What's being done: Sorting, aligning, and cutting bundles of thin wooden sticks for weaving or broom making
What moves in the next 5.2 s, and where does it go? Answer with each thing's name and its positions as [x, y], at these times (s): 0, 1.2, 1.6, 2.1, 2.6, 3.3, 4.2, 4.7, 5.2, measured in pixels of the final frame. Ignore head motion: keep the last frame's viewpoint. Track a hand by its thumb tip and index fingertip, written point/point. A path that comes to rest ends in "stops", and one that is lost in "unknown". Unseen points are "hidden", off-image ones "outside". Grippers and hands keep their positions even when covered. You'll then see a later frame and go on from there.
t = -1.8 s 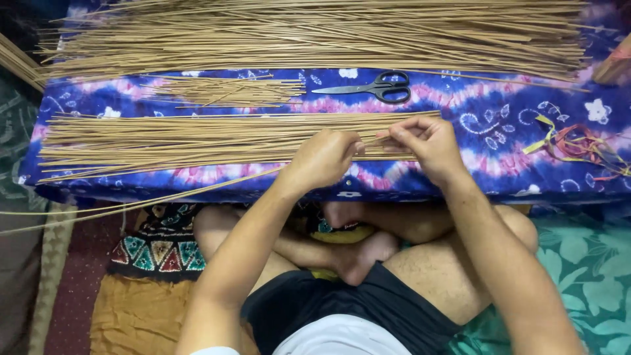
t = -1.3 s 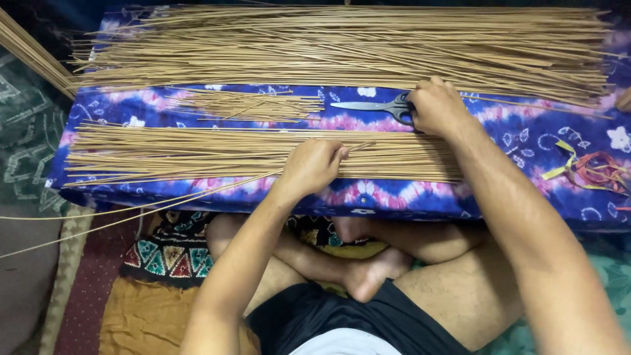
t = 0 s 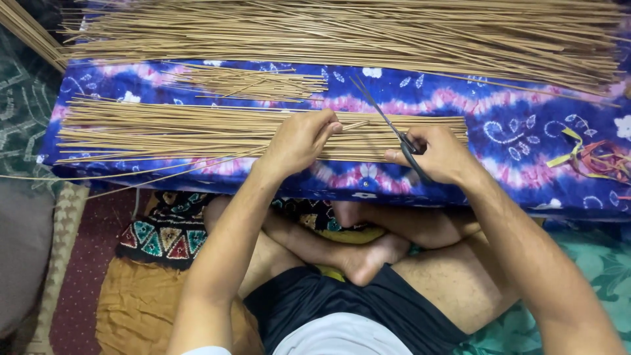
black-handled scissors: [396, 133] [392, 151] [388, 148] [388, 145] [387, 145] [396, 141] [402, 122] [390, 90] [383, 91]
right hand: [388, 165]/[409, 164] [384, 169]/[398, 172] [378, 169]/[396, 172] [378, 172]/[402, 172] [381, 171]/[406, 172] [383, 163]/[405, 172] [393, 156]/[411, 151] [408, 109]/[416, 95] [406, 105]/[405, 89]

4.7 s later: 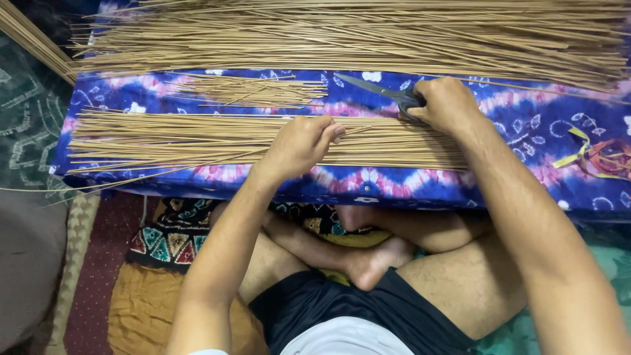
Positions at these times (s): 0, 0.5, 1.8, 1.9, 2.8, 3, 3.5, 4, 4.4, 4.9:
pair of long thin sticks: [185, 169] [186, 170] [205, 163] [205, 162] [217, 143] [222, 148] [258, 150] [293, 149] [324, 149] [366, 153]
left hand: [338, 128]/[333, 141] [337, 128]/[335, 145] [377, 142]/[368, 142] [382, 148]/[372, 147] [347, 162]/[348, 156] [356, 164]/[357, 157] [348, 152]/[360, 124] [340, 149]/[341, 145] [358, 152]/[359, 153] [349, 149]/[349, 153]
right hand: [411, 113]/[419, 98] [409, 109]/[408, 93] [402, 144]/[426, 109] [398, 153]/[396, 128] [419, 167]/[426, 172] [394, 168]/[390, 167] [416, 159]/[414, 159] [418, 161]/[410, 156] [389, 168]/[383, 158] [395, 171]/[389, 163]

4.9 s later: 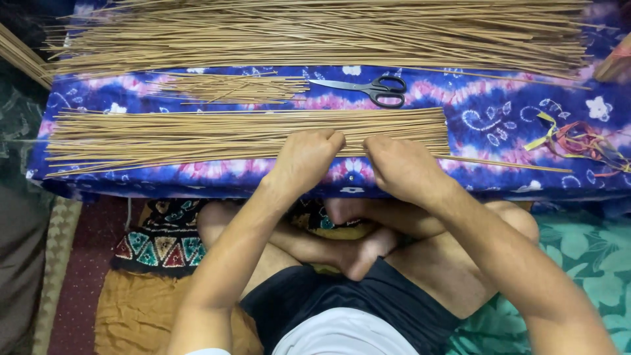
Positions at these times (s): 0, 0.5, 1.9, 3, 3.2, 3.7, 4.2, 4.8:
black-handled scissors: [367, 89] [367, 89] [367, 89] [367, 89] [367, 89] [367, 89] [373, 90] [382, 89]
pair of long thin sticks: [350, 146] [379, 150] [458, 176] [434, 184] [428, 189] [406, 210] [402, 208] [403, 205]
left hand: [333, 143]/[334, 146] [321, 144]/[323, 146] [342, 140]/[338, 143] [324, 134]/[326, 104] [315, 126]/[305, 103] [331, 128]/[341, 112] [331, 131]/[340, 123] [339, 130]/[348, 123]
right hand: [378, 162]/[372, 155] [383, 164]/[377, 156] [375, 161]/[370, 155] [386, 161]/[379, 162] [391, 154]/[379, 160] [370, 172]/[358, 171] [398, 99]/[401, 89] [402, 102]/[411, 88]

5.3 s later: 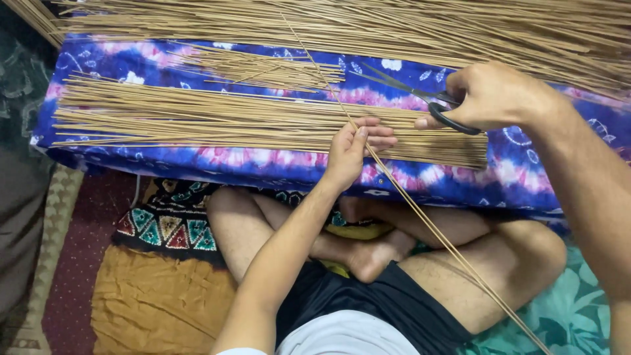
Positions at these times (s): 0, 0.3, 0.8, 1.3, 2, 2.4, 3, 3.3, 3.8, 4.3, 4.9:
black-handled scissors: [422, 96] [400, 117] [390, 120] [392, 121] [422, 88] [410, 88] stops
pair of long thin sticks: [424, 217] [424, 219] [424, 218] [427, 223] [440, 244] [449, 242] [446, 166] [476, 169] [494, 159] [433, 149] [366, 140]
left hand: [365, 128]/[375, 121] [367, 129]/[380, 125] [368, 142]/[383, 127] [369, 137]/[383, 129] [369, 132]/[380, 128] [348, 119]/[361, 110] [256, 82]/[264, 68] [300, 99]/[269, 65] [340, 139]/[352, 107] [363, 144]/[361, 145] [353, 144]/[353, 146]
right hand: [423, 127]/[466, 117] [426, 134]/[439, 124] [414, 132]/[428, 119] [406, 146]/[436, 121] [445, 102]/[447, 84] [394, 120]/[390, 128] [405, 152]/[402, 166] [402, 149]/[402, 157] [414, 148]/[406, 147] [401, 152]/[400, 152] [409, 149]/[406, 150]

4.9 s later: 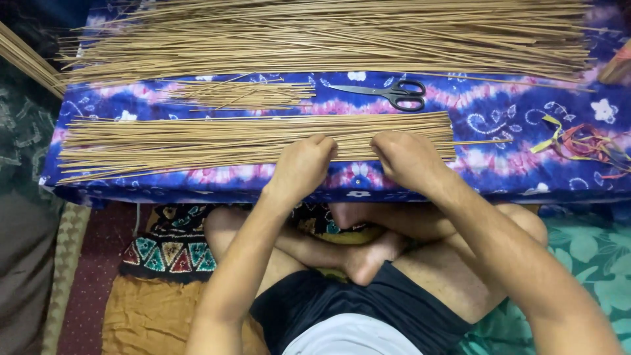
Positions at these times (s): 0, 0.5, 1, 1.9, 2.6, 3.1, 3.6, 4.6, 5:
pair of long thin sticks: [340, 147] [247, 149] [257, 130] [260, 125] hidden hidden hidden hidden hidden
left hand: [328, 152]/[328, 154] [304, 146]/[305, 147] [329, 125]/[331, 128] [348, 132]/[345, 128] [334, 126]/[332, 124] [239, 86]/[241, 82] [243, 90]/[241, 89] [274, 72]/[271, 70] [292, 78]/[292, 66]
right hand: [380, 150]/[379, 152] [410, 145]/[411, 146] [443, 129]/[433, 122] [453, 129]/[455, 119] [457, 120]/[455, 111] [373, 98]/[372, 93] [353, 65]/[354, 57] [343, 30]/[345, 28] [362, 46]/[360, 48]

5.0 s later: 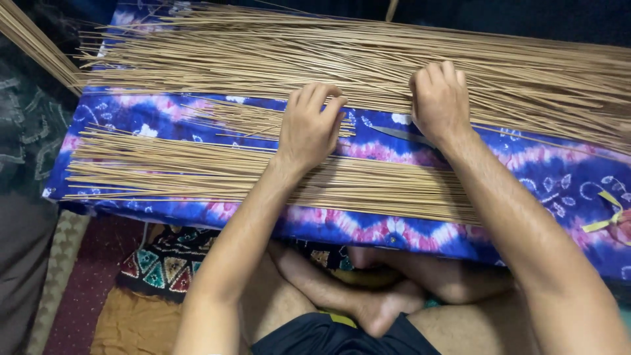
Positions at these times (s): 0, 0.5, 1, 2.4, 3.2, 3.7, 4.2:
single long thin stick: [419, 99] [442, 160] [378, 172] [267, 154] [271, 159] [265, 159] [264, 159]
left hand: [341, 112]/[344, 101] [355, 158]/[354, 157] [362, 172]/[365, 175] [384, 165]/[386, 172] [383, 168]/[384, 168] [378, 179]/[379, 174] [378, 174]/[380, 169]
right hand: [417, 83]/[415, 85] [402, 158]/[401, 156] [417, 183]/[417, 180] [479, 194]/[478, 187] [487, 181]/[488, 179] [484, 183]/[485, 181] [484, 185]/[485, 185]

